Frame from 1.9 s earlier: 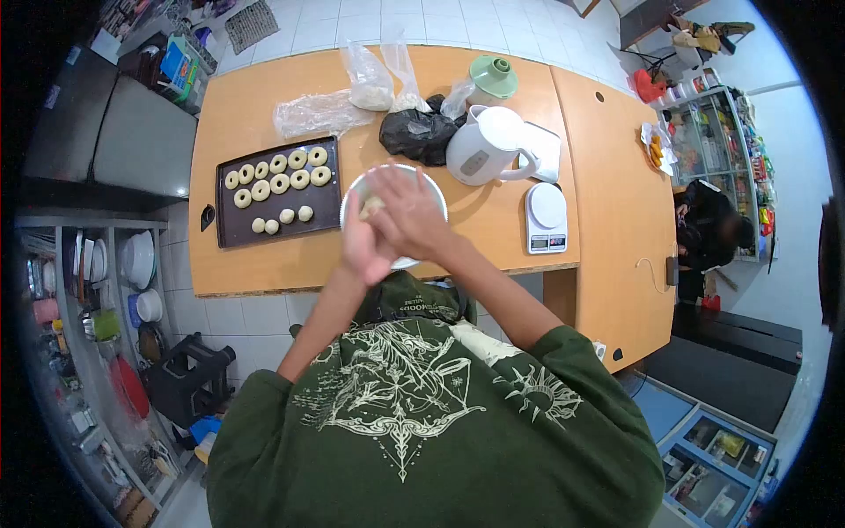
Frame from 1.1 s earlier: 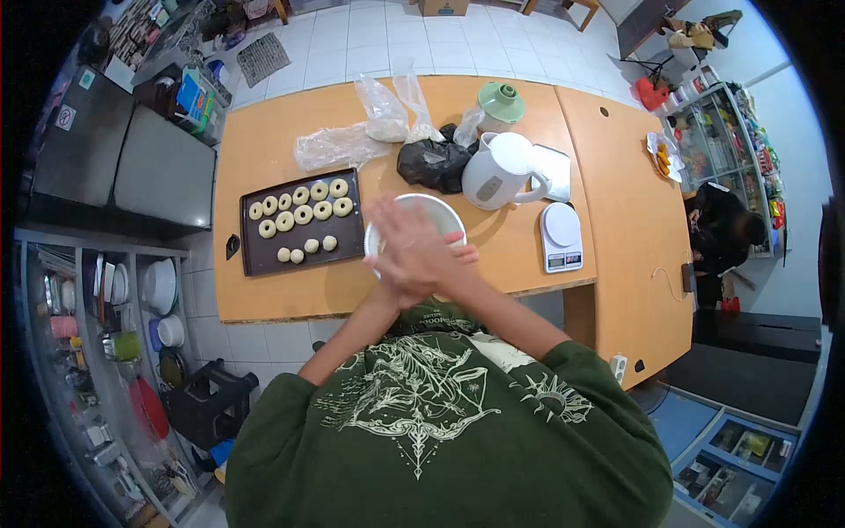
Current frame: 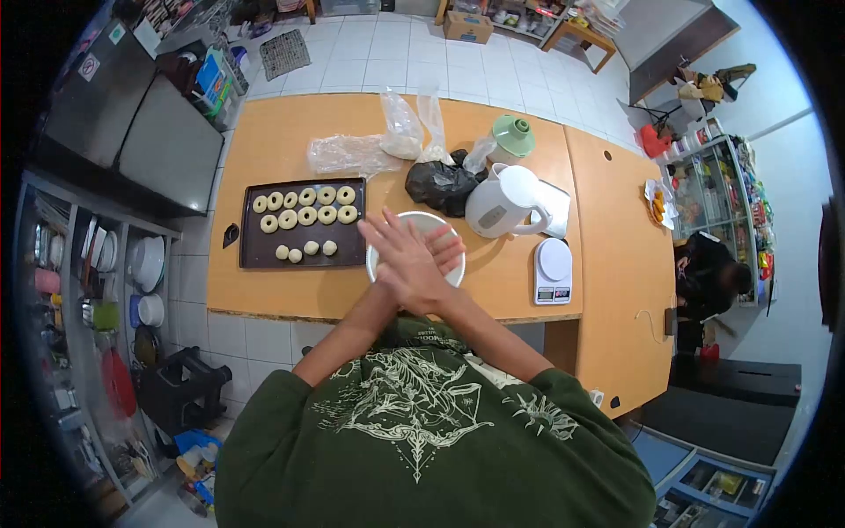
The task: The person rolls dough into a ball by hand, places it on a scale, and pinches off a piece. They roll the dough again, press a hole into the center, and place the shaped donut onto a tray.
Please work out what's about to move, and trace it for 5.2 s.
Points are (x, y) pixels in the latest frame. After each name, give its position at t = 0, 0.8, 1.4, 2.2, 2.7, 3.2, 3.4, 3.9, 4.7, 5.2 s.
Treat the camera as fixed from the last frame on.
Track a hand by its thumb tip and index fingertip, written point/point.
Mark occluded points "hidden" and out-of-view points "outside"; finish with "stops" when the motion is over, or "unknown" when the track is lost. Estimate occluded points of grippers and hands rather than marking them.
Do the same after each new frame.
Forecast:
left hand: (390, 220)/(447, 216) (371, 202)/(437, 196) (378, 204)/(434, 193) (370, 202)/(437, 201) (417, 221)/(481, 223) (507, 235)/(551, 258) (523, 223)/(560, 243) (566, 246)/(583, 263) (558, 241)/(555, 250) (544, 247)/(543, 255)
right hand: (368, 272)/(367, 220) (381, 259)/(374, 214) (385, 227)/(381, 188) (375, 266)/(374, 220) (421, 250)/(430, 204) (473, 271)/(485, 228) (532, 264)/(550, 230) (569, 254)/(574, 235) (562, 259)/(569, 251) (562, 260)/(567, 251)

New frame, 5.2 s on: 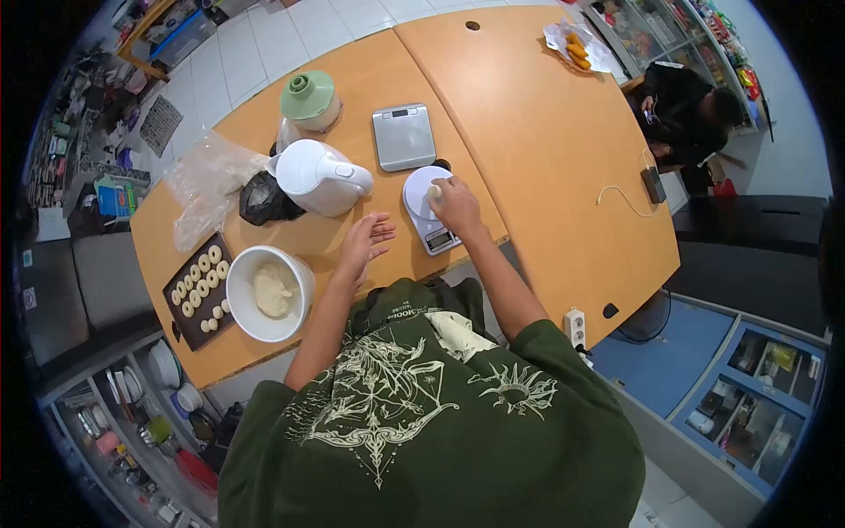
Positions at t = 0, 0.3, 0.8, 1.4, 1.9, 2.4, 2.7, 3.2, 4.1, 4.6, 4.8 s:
small dough ball: (433, 193) (434, 194) (434, 194) (434, 194) (433, 194) (357, 243) (304, 285) (249, 325) hidden hidden hidden
left hand: (372, 210)/(387, 213) (376, 213)/(392, 216) (375, 214)/(392, 219) (367, 213)/(385, 217) (346, 221)/(364, 222) (343, 227)/(366, 225) (300, 257)/(316, 252) (233, 310)/(243, 304) (238, 292)/(251, 290) (245, 293)/(257, 298) (239, 293)/(248, 296)
right hand: (432, 196)/(435, 179) (446, 199)/(453, 183) (450, 205)/(457, 193) (440, 204)/(445, 186) (432, 196)/(435, 181) (359, 246)/(359, 227) (298, 286)/(293, 272) (289, 274)/(291, 272) (245, 305)/(251, 293) (240, 309)/(252, 306) (236, 315)/(242, 305)

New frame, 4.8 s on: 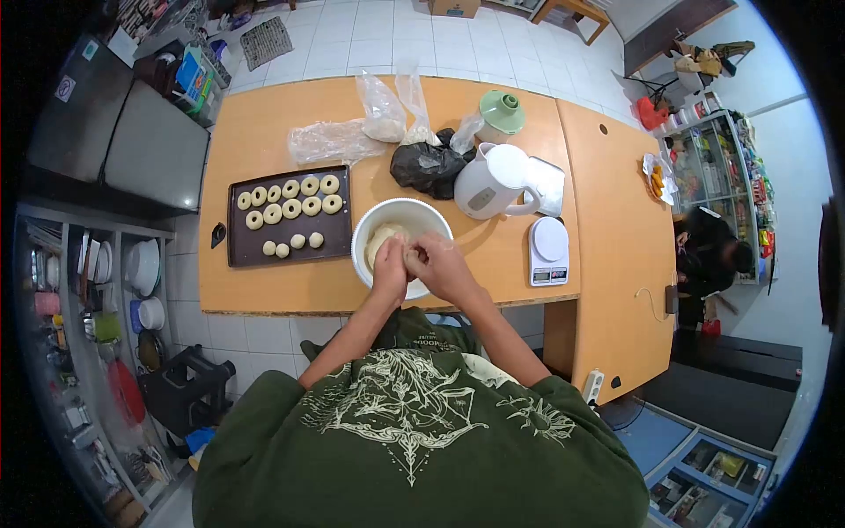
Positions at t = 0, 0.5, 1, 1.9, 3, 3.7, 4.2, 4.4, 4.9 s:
left hand: (398, 231)/(407, 240) (395, 220)/(398, 227) (396, 221)/(398, 219) (381, 220)/(438, 227) (368, 196)/(433, 208) (383, 212)/(437, 217) (380, 212)/(446, 225) (385, 222)/(453, 234) (398, 219)/(442, 225)
right hand: (409, 249)/(415, 243) (421, 248)/(426, 246) (413, 231)/(414, 230) (369, 262)/(377, 209) (380, 278)/(391, 222) (395, 232)/(414, 187) (355, 285)/(357, 233) (384, 251)/(396, 205) (355, 268)/(349, 234)

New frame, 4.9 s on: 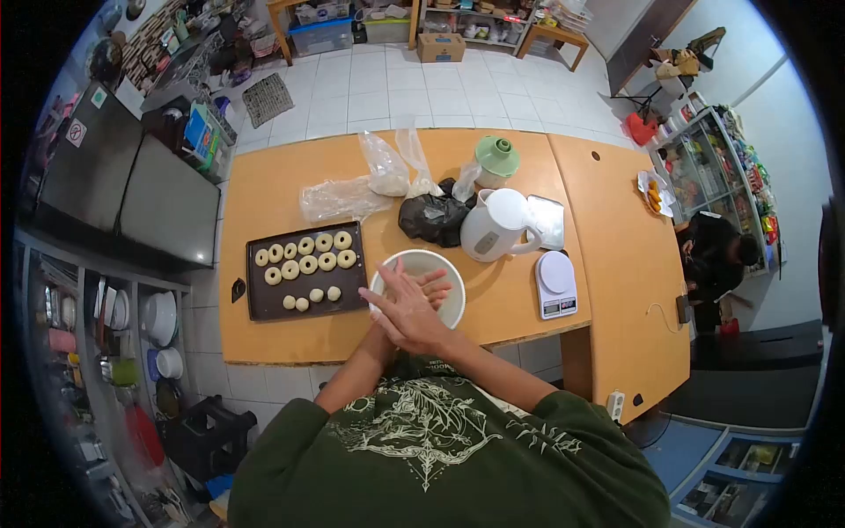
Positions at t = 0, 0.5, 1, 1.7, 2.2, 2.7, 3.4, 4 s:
left hand: (410, 270)/(451, 271) (391, 264)/(436, 269) (398, 261)/(455, 265) (384, 253)/(434, 249) (399, 258)/(451, 254) (390, 248)/(421, 237) (384, 271)/(429, 255) (381, 248)/(428, 241)
right hand: (374, 317)/(366, 287) (401, 292)/(405, 255) (409, 310)/(408, 273) (407, 289)/(399, 259) (400, 277)/(396, 246) (405, 282)/(399, 249) (403, 286)/(399, 251) (402, 288)/(394, 255)

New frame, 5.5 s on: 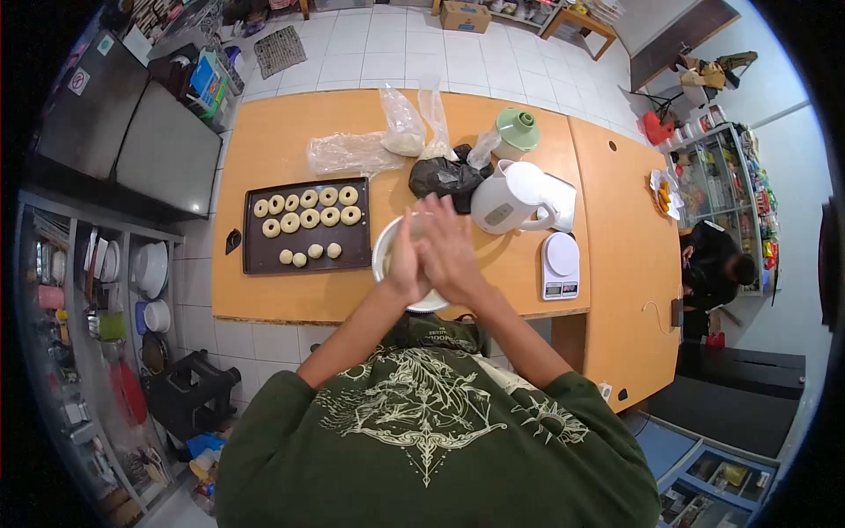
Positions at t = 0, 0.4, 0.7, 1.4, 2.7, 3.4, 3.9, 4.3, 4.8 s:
left hand: (408, 211)/(452, 208) (407, 226)/(456, 216) (413, 213)/(461, 206) (415, 211)/(447, 204) (413, 205)/(441, 190) (392, 205)/(440, 191) (393, 211)/(451, 190) (399, 207)/(453, 190) (389, 207)/(443, 191)
right hand: (415, 247)/(413, 206) (418, 236)/(419, 195) (429, 229)/(425, 187) (445, 216)/(438, 183) unknown

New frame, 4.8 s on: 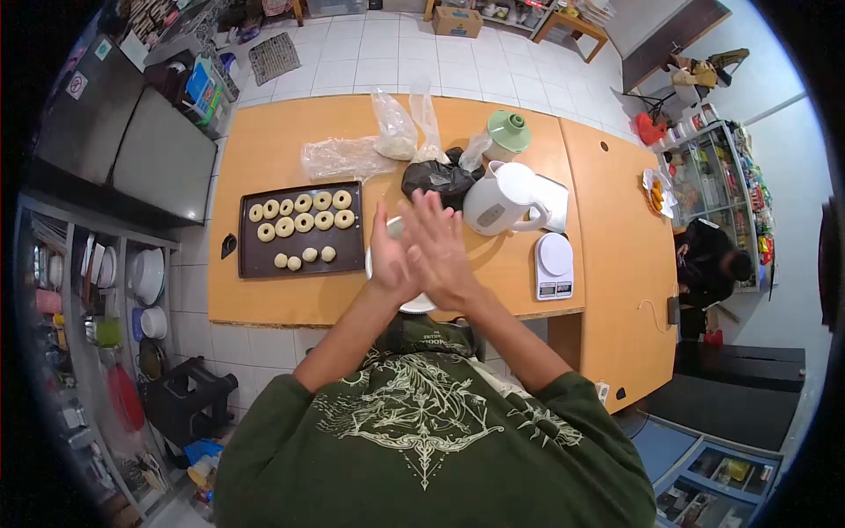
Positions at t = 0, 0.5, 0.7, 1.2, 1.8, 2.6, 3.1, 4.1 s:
left hand: (380, 207)/(434, 191) (391, 205)/(440, 189) (371, 211)/(415, 191) (384, 215)/(424, 194) (395, 219)/(441, 209) (391, 211)/(430, 196) (384, 215)/(445, 202) (383, 208)/(449, 205)
right hand: (404, 248)/(400, 202) (421, 217)/(412, 175) (403, 241)/(397, 196) (390, 246)/(387, 201) (408, 232)/(409, 190) (395, 234)/(385, 193) (393, 255)/(388, 207) (404, 249)/(407, 215)

